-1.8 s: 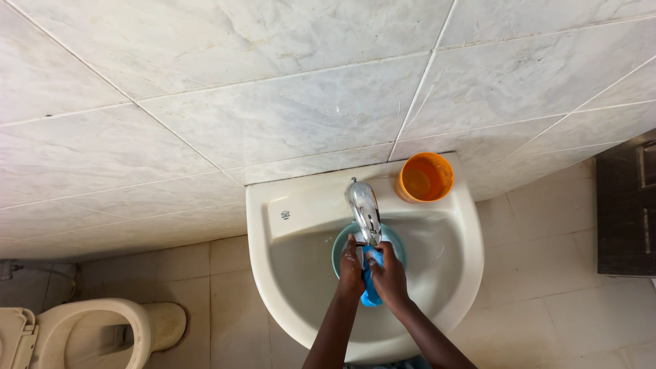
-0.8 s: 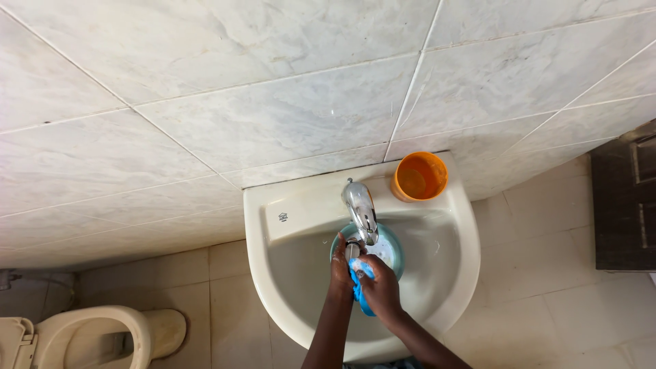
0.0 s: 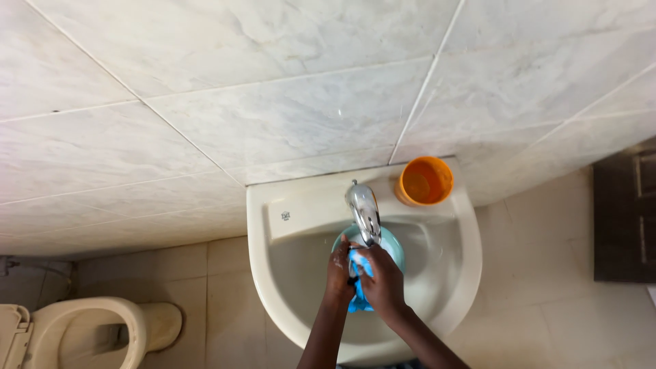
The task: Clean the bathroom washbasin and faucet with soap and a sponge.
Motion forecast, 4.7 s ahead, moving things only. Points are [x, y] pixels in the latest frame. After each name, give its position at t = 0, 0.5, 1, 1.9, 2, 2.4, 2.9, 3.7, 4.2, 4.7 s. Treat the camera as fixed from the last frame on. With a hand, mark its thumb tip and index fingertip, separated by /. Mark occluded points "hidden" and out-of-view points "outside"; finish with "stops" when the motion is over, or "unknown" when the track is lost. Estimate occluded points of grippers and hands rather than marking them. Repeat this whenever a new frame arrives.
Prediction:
blue cloth: [360, 277] [367, 269] [355, 270] [364, 255] [364, 257] [360, 267] [367, 280] [349, 256] [346, 244] [357, 238]
chrome faucet handle with black tip: [353, 262] [350, 251] [348, 246] [349, 233] [348, 235] [347, 232] [348, 235] [342, 229] [344, 246] [350, 249]
left hand: [342, 239]/[358, 246] [336, 226]/[350, 235] [343, 227]/[349, 231] [340, 205]/[354, 216] [337, 204]/[356, 218] [331, 208]/[346, 220] [345, 211]/[352, 217] [325, 227]/[348, 224] [331, 214]/[352, 221] [336, 218]/[371, 214]
right hand: [359, 270]/[357, 254] [364, 258]/[365, 249] [358, 268]/[355, 252] [363, 232]/[365, 223] [367, 230]/[368, 221] [356, 256]/[350, 238] [367, 258]/[367, 247] [356, 256]/[345, 237] [354, 252]/[344, 236] [359, 245]/[351, 228]

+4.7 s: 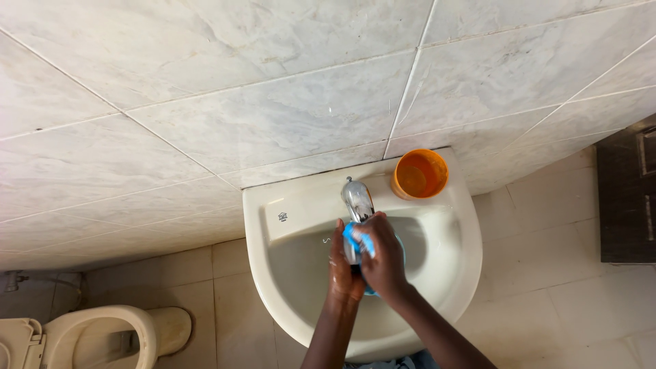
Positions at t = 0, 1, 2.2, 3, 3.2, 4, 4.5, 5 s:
blue cloth: [359, 242] [370, 276] [398, 300] [393, 267] [388, 275] [381, 270] [372, 258] [362, 262]
chrome faucet handle with black tip: [352, 253] [356, 242] [364, 234] hidden hidden [359, 239] [362, 261] [356, 267]
left hand: [337, 223]/[372, 217] [341, 219]/[370, 228] [358, 221]/[354, 228] [375, 243]/[374, 247] [364, 244]/[367, 252] [364, 240]/[361, 250] [349, 251]/[357, 263] [346, 257]/[357, 261]
right hand: [361, 249]/[352, 232] [375, 260]/[371, 243] [410, 234]/[406, 221] [386, 208]/[389, 231] [380, 218]/[375, 232] [379, 223]/[374, 236] [396, 240]/[388, 239] [372, 271]/[372, 254]

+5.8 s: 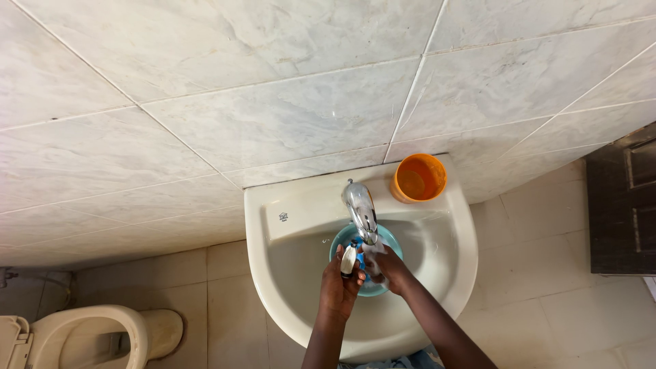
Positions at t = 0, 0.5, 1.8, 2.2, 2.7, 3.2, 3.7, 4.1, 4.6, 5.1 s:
chrome faucet handle with black tip: [348, 260] [361, 271] [356, 265] [354, 267] [359, 264] [361, 266] [352, 245] [351, 240] [359, 257] [382, 250]
round yellow sponge: hidden hidden [364, 249] [364, 250] [364, 249] [372, 227] [354, 266] [351, 259] [374, 240] [387, 238]
left hand: [337, 247]/[359, 249] [349, 261]/[361, 259] [345, 249]/[354, 245] [342, 248]/[352, 244] [348, 242]/[364, 240] [353, 244]/[375, 251] [336, 235]/[362, 244] [337, 229]/[361, 237] [347, 231]/[370, 240] [361, 236]/[377, 238]
right hand: [365, 254]/[359, 252] [382, 254]/[364, 257] [373, 260]/[364, 248] [379, 261]/[367, 253] [381, 258]/[384, 248] [395, 244]/[380, 232] [373, 278]/[369, 260] [364, 272]/[355, 273] [399, 247]/[393, 239] [378, 267]/[389, 232]

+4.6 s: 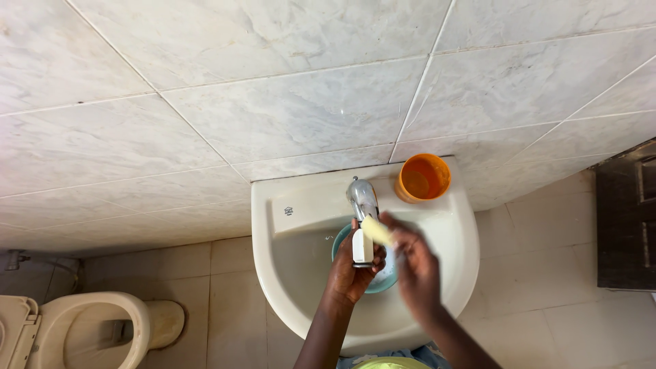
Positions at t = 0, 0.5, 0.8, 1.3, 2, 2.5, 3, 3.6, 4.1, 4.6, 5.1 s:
chrome faucet handle with black tip: [362, 248] [384, 242] [385, 234] [372, 239] [405, 233] [399, 233] [386, 225] [391, 228] [387, 224] [377, 227] [381, 240]
round yellow sponge: [377, 232] [389, 230] [381, 232] [376, 228] [391, 244] [387, 224] [383, 224] [387, 224] [404, 228] [399, 213] [391, 220]
left hand: [351, 223]/[373, 232] [365, 228]/[380, 231] [364, 223]/[385, 211] [356, 219]/[371, 211] [387, 245]/[391, 218] [371, 224]/[381, 207] [378, 229]/[382, 226] [374, 223]/[384, 214] [378, 230]/[380, 227] [372, 228]/[373, 230] [382, 238]/[380, 238]
right hand: [401, 239]/[395, 231] [379, 257]/[392, 224] [401, 242]/[396, 221] [373, 255]/[381, 229] [415, 234]/[410, 219] [417, 238]/[415, 228] [399, 226]/[395, 230] [399, 233]/[400, 235] [386, 239]/[398, 229] [415, 231]/[435, 207] [387, 221]/[397, 205]

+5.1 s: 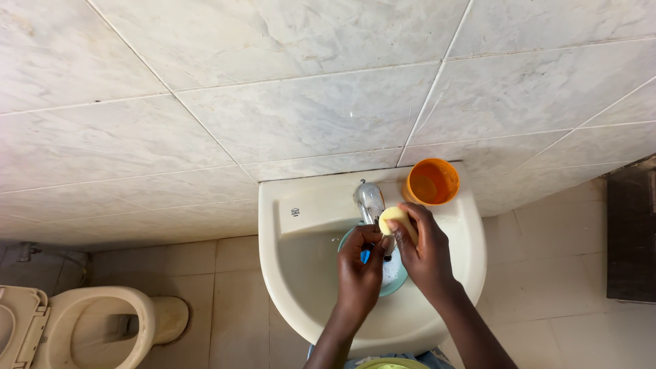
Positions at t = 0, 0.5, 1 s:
right hand: [393, 224]/[403, 208] [418, 211]/[396, 217] [393, 228]/[391, 230]

